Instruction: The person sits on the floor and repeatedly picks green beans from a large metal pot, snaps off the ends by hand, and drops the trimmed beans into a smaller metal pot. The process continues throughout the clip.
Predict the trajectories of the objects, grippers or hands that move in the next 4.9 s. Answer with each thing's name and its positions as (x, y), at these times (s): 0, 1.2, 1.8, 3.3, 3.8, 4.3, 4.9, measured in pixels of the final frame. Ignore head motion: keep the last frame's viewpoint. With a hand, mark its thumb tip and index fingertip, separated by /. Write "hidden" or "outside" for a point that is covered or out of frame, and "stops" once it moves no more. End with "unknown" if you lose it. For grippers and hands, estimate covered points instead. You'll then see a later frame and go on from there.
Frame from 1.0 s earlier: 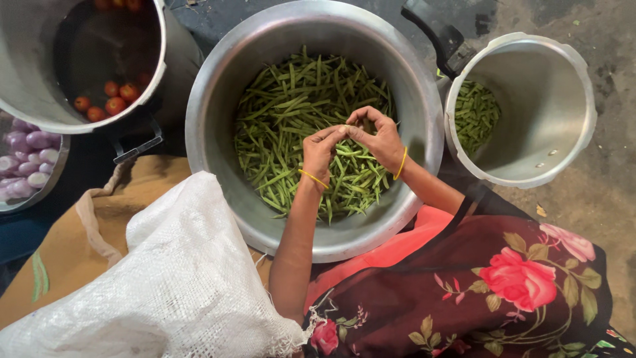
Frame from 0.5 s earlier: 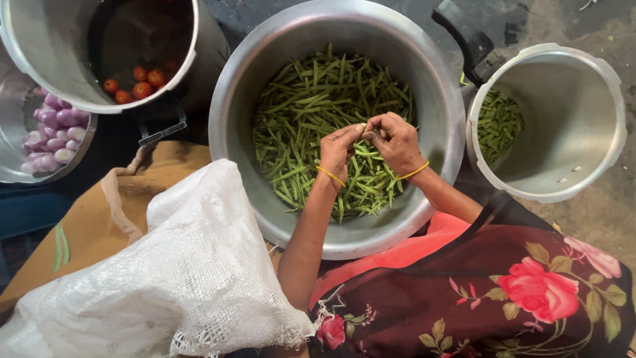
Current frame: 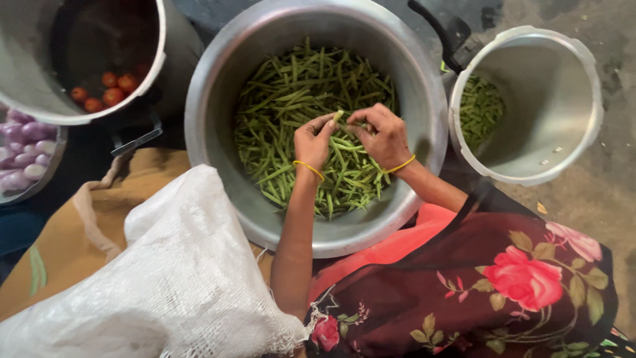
green bean: (339, 117) (354, 126) (381, 119) hidden hidden hidden hidden
green bean: hidden hidden hidden (344, 126) (342, 120) (341, 129) (381, 117)
left hand: (335, 115)/(339, 107) (353, 124)/(357, 126) (310, 109)/(327, 99) (338, 129)/(341, 123) (330, 127)/(333, 112) (335, 130)/(335, 122) (348, 135)/(352, 130)
right hand: (350, 129)/(353, 121) (361, 123)/(360, 120) (390, 102)/(382, 110) (347, 125)/(355, 126) (347, 126)/(351, 117) (347, 131)/(351, 126) (376, 101)/(372, 103)

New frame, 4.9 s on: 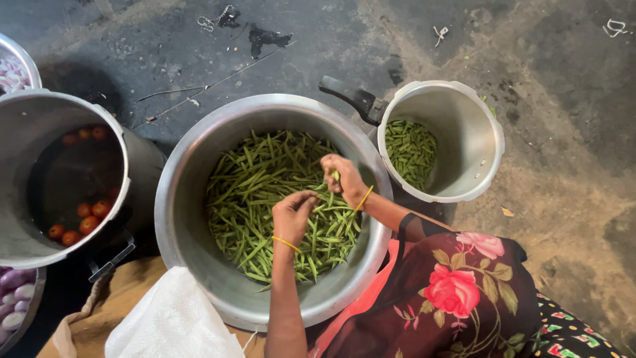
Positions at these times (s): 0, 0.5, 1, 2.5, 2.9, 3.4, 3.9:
green bean: (335, 176) (303, 198) (337, 176) hidden hidden hidden hidden
left hand: (310, 200)/(312, 194) (299, 202)/(299, 191) (310, 201)/(300, 189) (308, 204)/(306, 194) (311, 203)/(307, 195) (313, 206)/(310, 201) (309, 199)/(313, 195)
right hand: (326, 164)/(323, 167) (308, 197)/(310, 202) (328, 169)/(329, 172) (322, 196)/(318, 184) (320, 199)/(313, 188) (326, 201)/(316, 199) (324, 196)/(319, 194)

